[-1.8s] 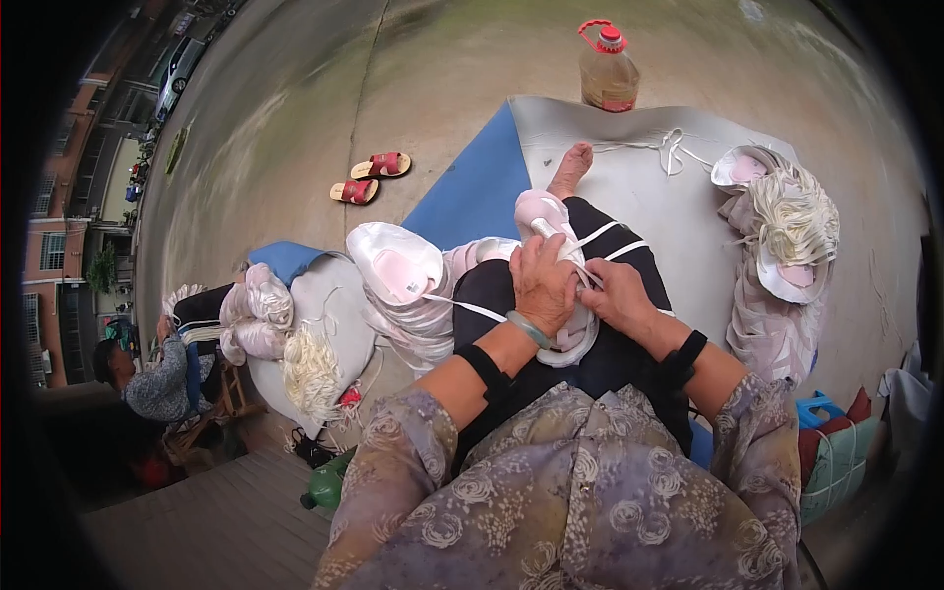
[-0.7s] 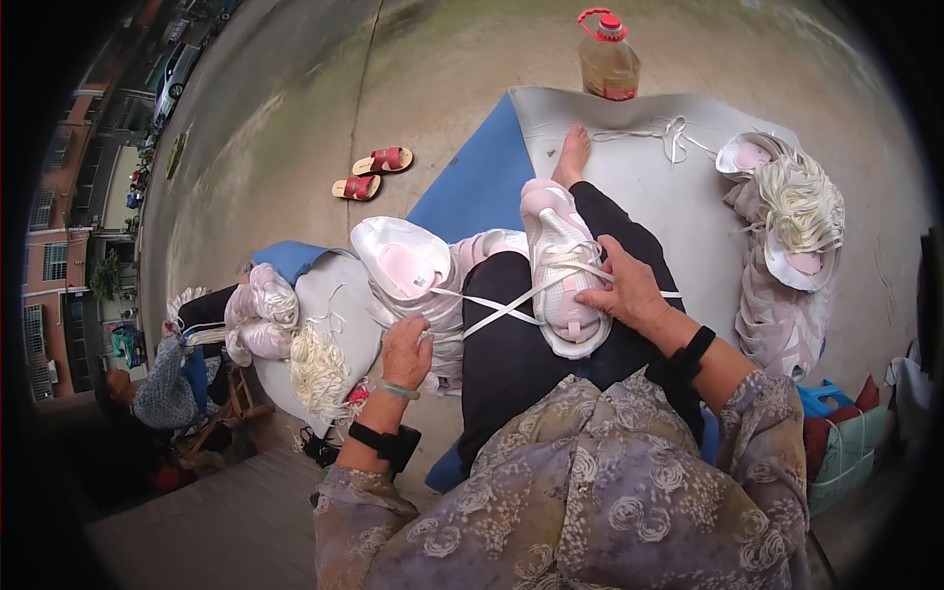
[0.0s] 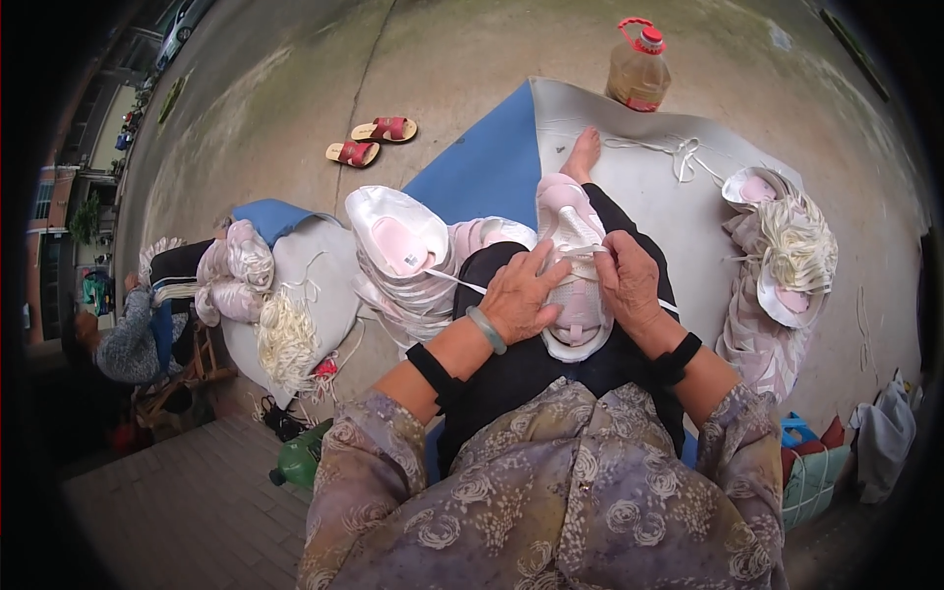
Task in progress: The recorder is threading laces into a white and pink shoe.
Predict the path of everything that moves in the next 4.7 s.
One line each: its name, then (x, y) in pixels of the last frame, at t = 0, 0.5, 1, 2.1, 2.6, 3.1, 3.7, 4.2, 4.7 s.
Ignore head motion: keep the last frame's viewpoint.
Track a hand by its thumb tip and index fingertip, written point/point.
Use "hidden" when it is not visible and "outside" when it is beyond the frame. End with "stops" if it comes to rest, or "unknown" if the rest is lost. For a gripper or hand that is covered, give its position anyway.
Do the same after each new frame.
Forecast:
left hand: (550, 309)/(567, 265) (549, 293)/(540, 279) (470, 311)/(458, 318) (441, 308)/(452, 302) (388, 304)/(395, 297) (290, 310)/(291, 303) (493, 312)/(496, 323) (545, 267)/(542, 279) (539, 273)/(540, 279)
right hand: (599, 254)/(604, 250) (590, 284)/(604, 259) (594, 285)/(607, 264) (673, 292)/(675, 282) (679, 328)/(677, 322) (783, 345)/(784, 336) (651, 310)/(640, 316) (619, 278)/(619, 282) (614, 281)/(615, 287)

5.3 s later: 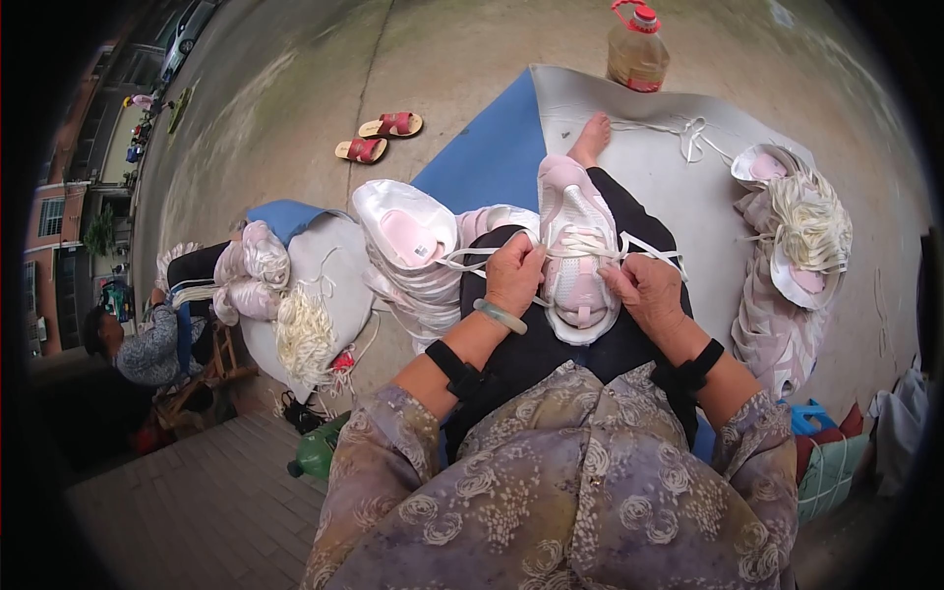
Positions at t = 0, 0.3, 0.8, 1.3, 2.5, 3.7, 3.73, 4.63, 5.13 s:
left hand: (542, 247)/(539, 260) (549, 245)/(539, 258) (560, 251)/(557, 249) (563, 231)/(546, 229) (543, 258)/(552, 245) (597, 292)/(598, 288) (590, 284)/(591, 279) (569, 274)/(572, 261) (572, 274)/(575, 267)
right hand: (611, 275)/(626, 280) (597, 275)/(595, 259) (602, 279)/(609, 257) (607, 259)/(626, 265) (555, 261)/(559, 256) (629, 301)/(630, 295) (623, 296)/(626, 287) (604, 269)/(601, 254) (611, 267)/(604, 253)

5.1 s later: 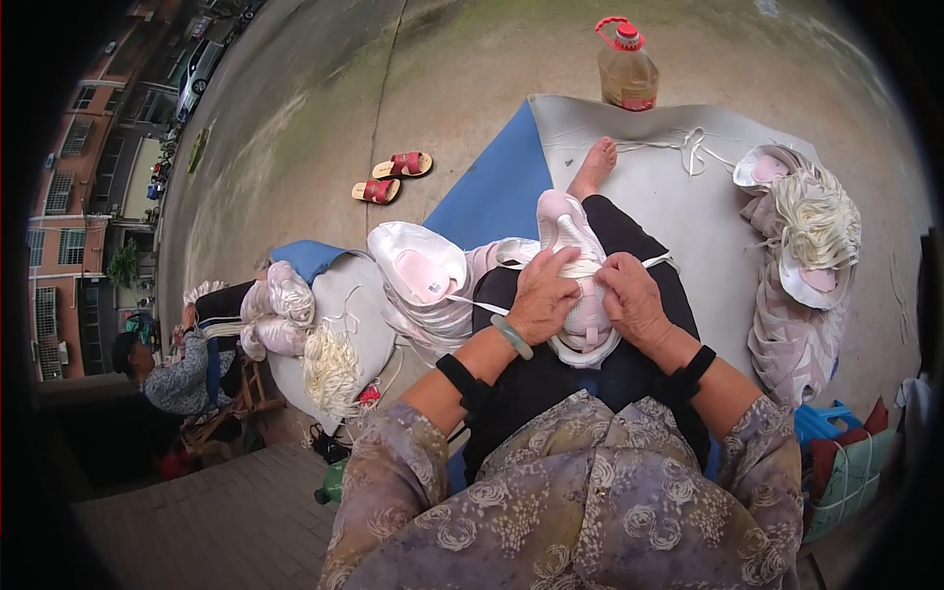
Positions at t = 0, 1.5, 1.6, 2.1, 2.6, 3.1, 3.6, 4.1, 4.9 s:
white shoelace: (583, 268) (580, 267) (579, 266) (578, 260) (567, 265) (587, 266) (599, 267) (603, 269) (606, 263)
left hand: (575, 302)/(577, 295) (558, 274)/(554, 261) (560, 275)/(556, 262) (552, 260)/(551, 247) (450, 230)/(451, 223) (548, 247)/(555, 252) (591, 280)/(590, 275) (598, 284)/(590, 282) (605, 284)/(602, 278)
right hand: (611, 292)/(603, 280) (632, 284)/(633, 269) (620, 288)/(620, 271) (597, 294)/(598, 277) (631, 298)/(631, 293) (798, 346)/(803, 341) (596, 312)/(612, 270) (610, 302)/(619, 279) (619, 292)/(613, 283)

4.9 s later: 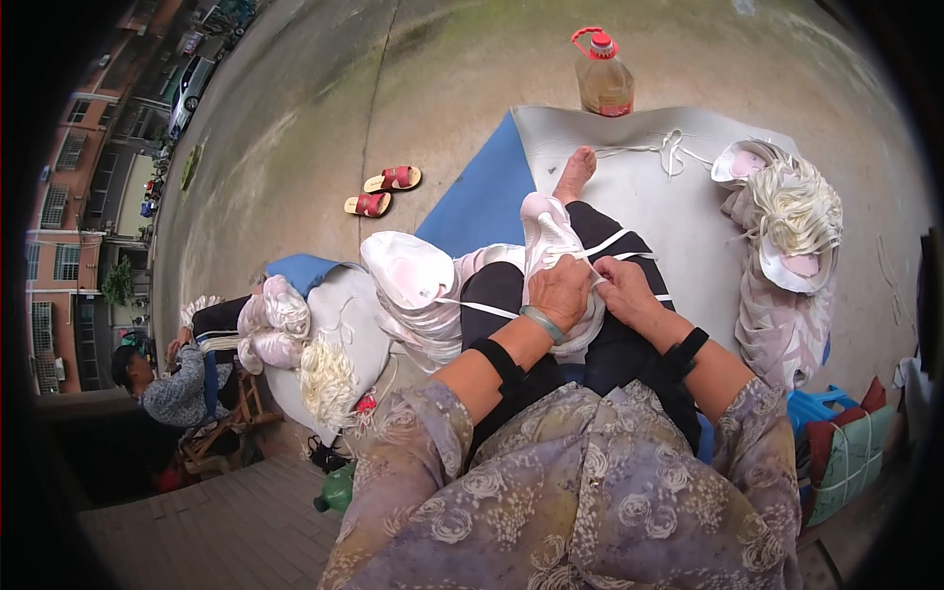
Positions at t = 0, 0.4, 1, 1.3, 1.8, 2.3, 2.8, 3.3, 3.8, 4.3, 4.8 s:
white shoelace: (586, 258) (581, 256) (561, 273) (559, 278) (561, 270) (555, 278) (527, 265) (529, 276) (527, 271) (561, 270) (587, 267)
left hand: (586, 278)/(583, 273) (582, 279)/(581, 274) (478, 307)/(478, 303) (361, 380)/(359, 380) (543, 297)/(535, 285) (512, 315)/(495, 325) (506, 278)/(505, 282) (493, 274)/(499, 277) (466, 261)/(465, 258) (490, 257)/(495, 259) (594, 319)/(596, 310)
right hand: (599, 285)/(593, 277) (594, 281)/(593, 273) (593, 291)/(593, 269) (585, 297)/(590, 275) (579, 287)/(595, 255) (587, 294)/(593, 257) (535, 243)/(528, 260) (539, 257)/(549, 282) (566, 279)/(548, 277) (680, 90)/(639, 78) (821, 35)/(796, 15)

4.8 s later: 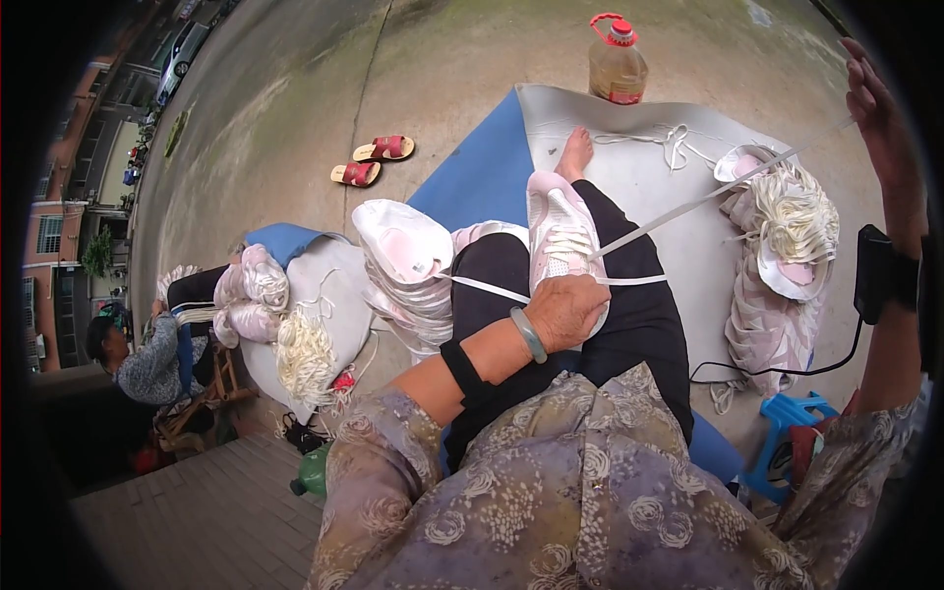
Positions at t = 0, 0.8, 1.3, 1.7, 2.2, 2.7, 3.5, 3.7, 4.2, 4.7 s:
white shoelace: (597, 254) (580, 259) (587, 258) (572, 259) (565, 254) (587, 255) (578, 224) (575, 226) stops
left hand: (598, 308)/(601, 299) (563, 298)/(562, 288) (566, 306)/(562, 302) (543, 324)/(540, 316) (547, 315)/(545, 306) (576, 283)/(580, 270) (558, 220)/(555, 229) stops

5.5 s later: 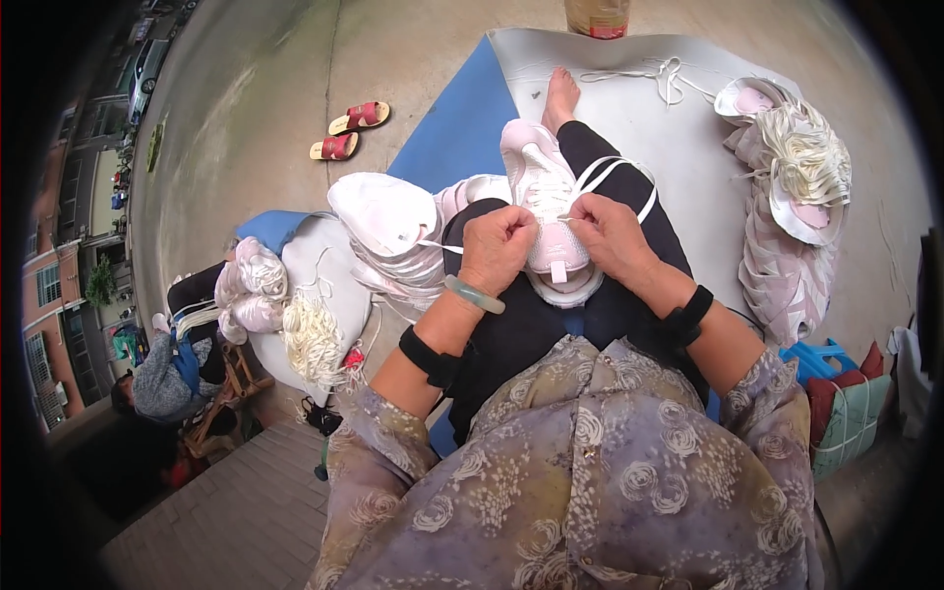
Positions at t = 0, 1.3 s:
left hand: (532, 223)/(528, 216) (544, 234)/(547, 224)

